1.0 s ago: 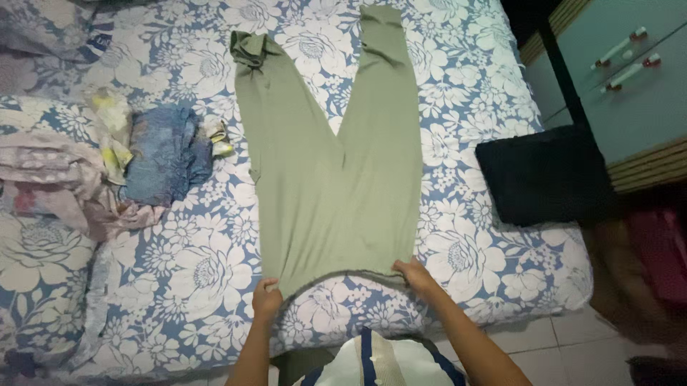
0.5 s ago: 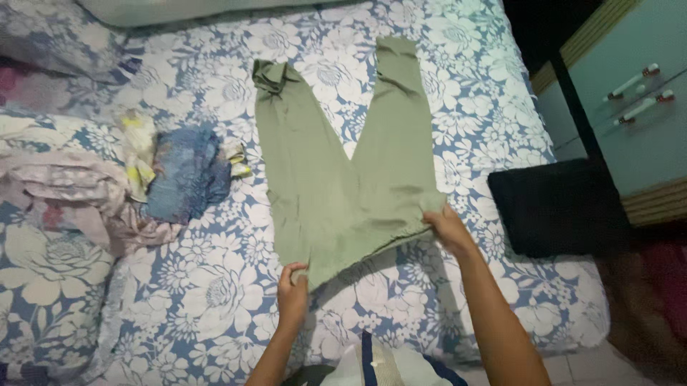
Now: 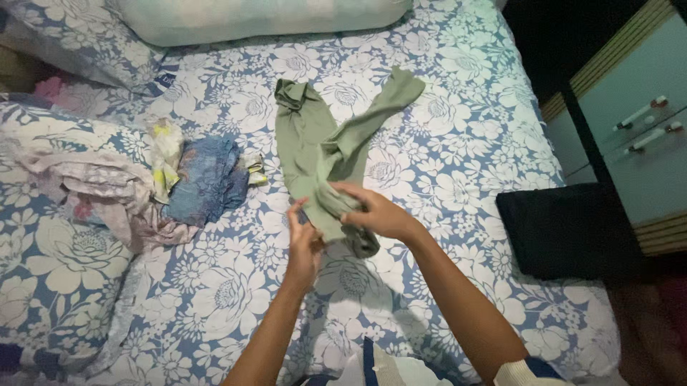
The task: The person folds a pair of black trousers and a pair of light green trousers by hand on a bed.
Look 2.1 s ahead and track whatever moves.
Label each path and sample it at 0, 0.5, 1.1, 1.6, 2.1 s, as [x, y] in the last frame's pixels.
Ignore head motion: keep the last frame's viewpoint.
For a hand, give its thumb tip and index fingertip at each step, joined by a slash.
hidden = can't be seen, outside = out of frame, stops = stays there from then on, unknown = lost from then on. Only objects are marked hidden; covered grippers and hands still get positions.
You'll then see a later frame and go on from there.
light green trousers: [327, 166] [339, 169] [368, 151] [387, 66] [374, 16]
left hand: [316, 228]/[307, 200] [348, 226]/[348, 177] [331, 110]/[324, 77] outside unknown
right hand: [344, 224]/[330, 187] [358, 227]/[354, 179] [417, 144]/[413, 124] outside unknown

